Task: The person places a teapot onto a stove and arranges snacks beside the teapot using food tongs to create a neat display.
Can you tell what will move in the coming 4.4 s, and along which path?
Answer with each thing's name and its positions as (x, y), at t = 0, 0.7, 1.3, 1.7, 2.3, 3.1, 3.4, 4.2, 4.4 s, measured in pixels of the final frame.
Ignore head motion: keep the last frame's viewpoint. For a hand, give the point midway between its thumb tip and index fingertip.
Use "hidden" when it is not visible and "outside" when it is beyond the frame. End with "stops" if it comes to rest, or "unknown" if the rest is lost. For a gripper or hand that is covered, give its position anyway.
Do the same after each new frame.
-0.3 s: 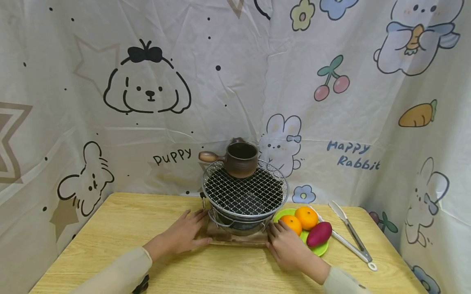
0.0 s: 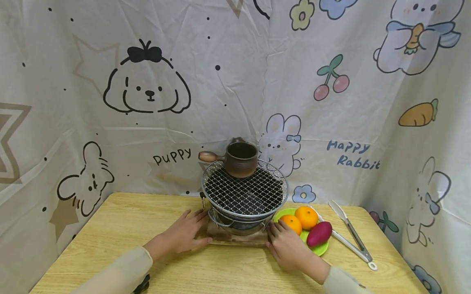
right hand: (265, 232) (265, 232) (265, 232) (265, 232) (267, 234) (275, 223) (280, 214) (300, 199) (304, 198)

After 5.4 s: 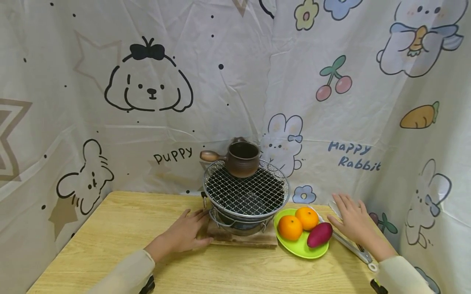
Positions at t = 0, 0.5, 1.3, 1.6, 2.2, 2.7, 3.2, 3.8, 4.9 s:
right hand: (327, 205) (330, 212) (332, 219) (332, 220) (335, 222) stops

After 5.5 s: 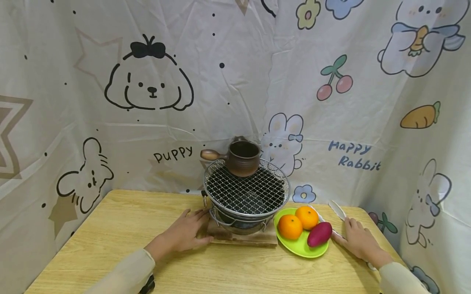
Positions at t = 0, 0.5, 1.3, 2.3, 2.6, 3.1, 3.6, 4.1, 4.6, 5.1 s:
white-tipped metal tongs: (349, 236) (349, 236) (348, 236) (352, 228) (353, 225) (349, 216) (339, 205) (333, 204) stops
right hand: (335, 224) (335, 223) (335, 222) (342, 217) (345, 213) (339, 206) (328, 198) (322, 198) (319, 199) (318, 202)

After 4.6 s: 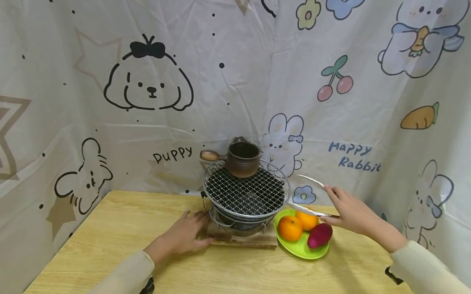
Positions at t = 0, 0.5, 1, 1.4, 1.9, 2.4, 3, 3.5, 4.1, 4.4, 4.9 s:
white-tipped metal tongs: (330, 205) (330, 206) (328, 210) (328, 213) (329, 217) (329, 219) stops
right hand: (320, 200) (319, 204) (315, 208) (313, 211) (313, 218) (311, 220) stops

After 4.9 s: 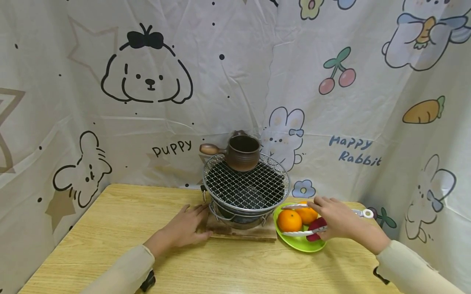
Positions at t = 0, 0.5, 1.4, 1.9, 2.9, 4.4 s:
white-tipped metal tongs: (327, 216) (326, 216) (324, 216) (324, 213) (331, 207) (341, 190)
orange: (290, 221) (289, 221) (287, 220) (287, 216) (292, 207) (302, 185)
right hand: (309, 217) (309, 217) (307, 216) (308, 214) (313, 206) (325, 187)

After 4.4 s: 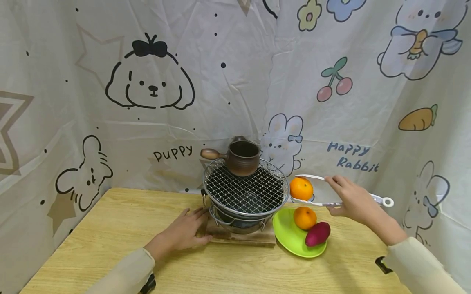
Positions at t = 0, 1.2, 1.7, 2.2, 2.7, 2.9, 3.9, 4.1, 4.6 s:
white-tipped metal tongs: (339, 194) (343, 182) (338, 177) (334, 169) (324, 170) (318, 173) (306, 172) (301, 173) (299, 174)
orange: (301, 189) (305, 172) (302, 164) (297, 151) (286, 151) (279, 155) (269, 156) (264, 157) (263, 157)
right hand: (323, 192) (327, 179) (325, 174) (322, 166) (314, 168) (308, 170) (299, 170) (294, 171) (292, 172)

